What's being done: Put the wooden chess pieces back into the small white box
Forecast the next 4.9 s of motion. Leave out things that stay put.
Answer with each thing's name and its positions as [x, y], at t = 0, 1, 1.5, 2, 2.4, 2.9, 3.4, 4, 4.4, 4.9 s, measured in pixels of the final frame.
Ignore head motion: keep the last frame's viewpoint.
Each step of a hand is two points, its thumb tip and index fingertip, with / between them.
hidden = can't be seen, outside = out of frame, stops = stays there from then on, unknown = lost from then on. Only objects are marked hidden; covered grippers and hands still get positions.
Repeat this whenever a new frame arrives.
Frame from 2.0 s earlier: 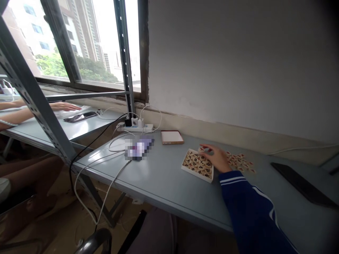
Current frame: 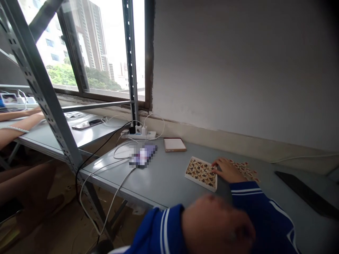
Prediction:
round wooden chess piece: hidden [210, 170] [214, 160] [214, 165] hidden hidden hidden hidden hidden hidden
round wooden chess piece: hidden hidden hidden hidden hidden hidden [204, 168] [213, 161] [213, 164] hidden
right hand: [214, 168]/[213, 167] [210, 169]/[211, 170] [213, 158]/[214, 157] [214, 165]/[214, 165] [221, 163]/[219, 162] [204, 166]/[203, 164] [203, 169]/[203, 166] [212, 159]/[211, 159] [212, 163]/[212, 162] [222, 163]/[220, 164]

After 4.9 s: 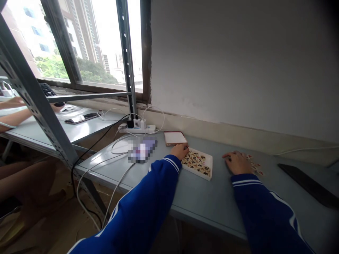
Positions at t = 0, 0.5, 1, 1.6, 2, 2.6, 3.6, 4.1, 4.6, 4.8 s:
round wooden chess piece: hidden hidden [207, 167] [215, 155] [215, 159] hidden hidden hidden hidden hidden
round wooden chess piece: hidden hidden hidden hidden hidden hidden [207, 161] [215, 155] hidden hidden
right hand: [225, 157]/[222, 157] [206, 168]/[205, 167] [207, 169]/[204, 166] [213, 156]/[211, 154] [216, 159]/[215, 157] [207, 164]/[206, 166] [209, 162]/[206, 159] [215, 157]/[213, 155] [227, 159]/[222, 153] [228, 156]/[225, 152]

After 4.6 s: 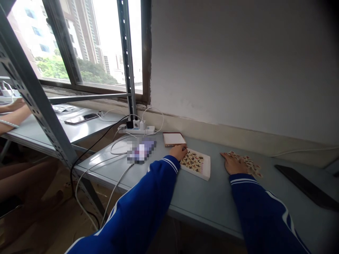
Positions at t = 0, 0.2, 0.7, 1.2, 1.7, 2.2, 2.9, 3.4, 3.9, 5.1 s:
round wooden chess piece: hidden hidden hidden [206, 160] [218, 158] hidden hidden hidden hidden hidden
round wooden chess piece: hidden hidden hidden hidden hidden [201, 162] [217, 156] hidden hidden hidden
right hand: [225, 160]/[220, 154] [226, 157]/[223, 153] [204, 160]/[200, 157] [205, 160]/[206, 159] [220, 158]/[218, 156] [207, 164]/[199, 159] [216, 158]/[214, 154] [210, 161]/[205, 158] [205, 163]/[203, 158] [200, 171]/[199, 168]

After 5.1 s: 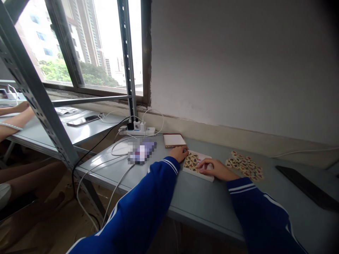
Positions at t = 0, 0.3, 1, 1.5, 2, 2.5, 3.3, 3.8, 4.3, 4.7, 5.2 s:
round wooden chess piece: hidden hidden hidden hidden hidden hidden [204, 168] [216, 163] [223, 163] hidden hidden
right hand: [200, 172]/[198, 169] [201, 173]/[199, 171] [204, 172]/[197, 169] [206, 178]/[203, 175] [207, 178]/[207, 176] [206, 179]/[203, 176] [205, 172]/[204, 170] [215, 159]/[213, 161] [223, 163]/[222, 163] [202, 162]/[197, 157] [206, 160]/[205, 160]

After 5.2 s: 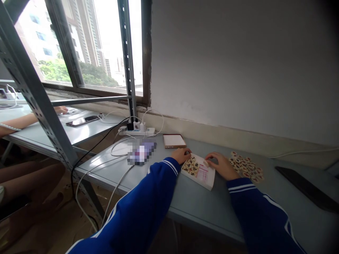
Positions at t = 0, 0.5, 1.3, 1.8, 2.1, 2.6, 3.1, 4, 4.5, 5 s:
round wooden chess piece: hidden hidden hidden hidden hidden hidden [199, 167] [216, 162] hidden hidden
right hand: [207, 160]/[205, 161] [206, 165]/[204, 164] [210, 165]/[210, 164] [211, 161]/[210, 160] [217, 160]/[215, 157] [212, 162]/[207, 158] [201, 168]/[198, 165] [217, 160]/[215, 162] [217, 162]/[214, 157] [205, 163]/[201, 159]

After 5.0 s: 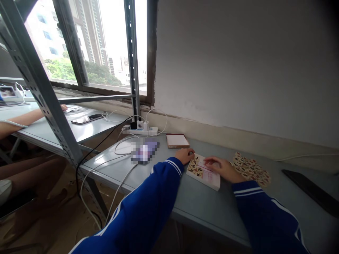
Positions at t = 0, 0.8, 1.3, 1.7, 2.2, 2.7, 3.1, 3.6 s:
round wooden chess piece: hidden [214, 156] [223, 162] hidden hidden hidden hidden hidden
round wooden chess piece: hidden hidden hidden hidden [199, 167] [215, 161] [216, 160] hidden
right hand: [209, 164]/[205, 160] [213, 159]/[210, 154] [222, 162]/[222, 161] [209, 166]/[205, 164] [203, 176]/[200, 171] [215, 161]/[216, 159] [216, 159]/[219, 159] [218, 160]/[216, 162]

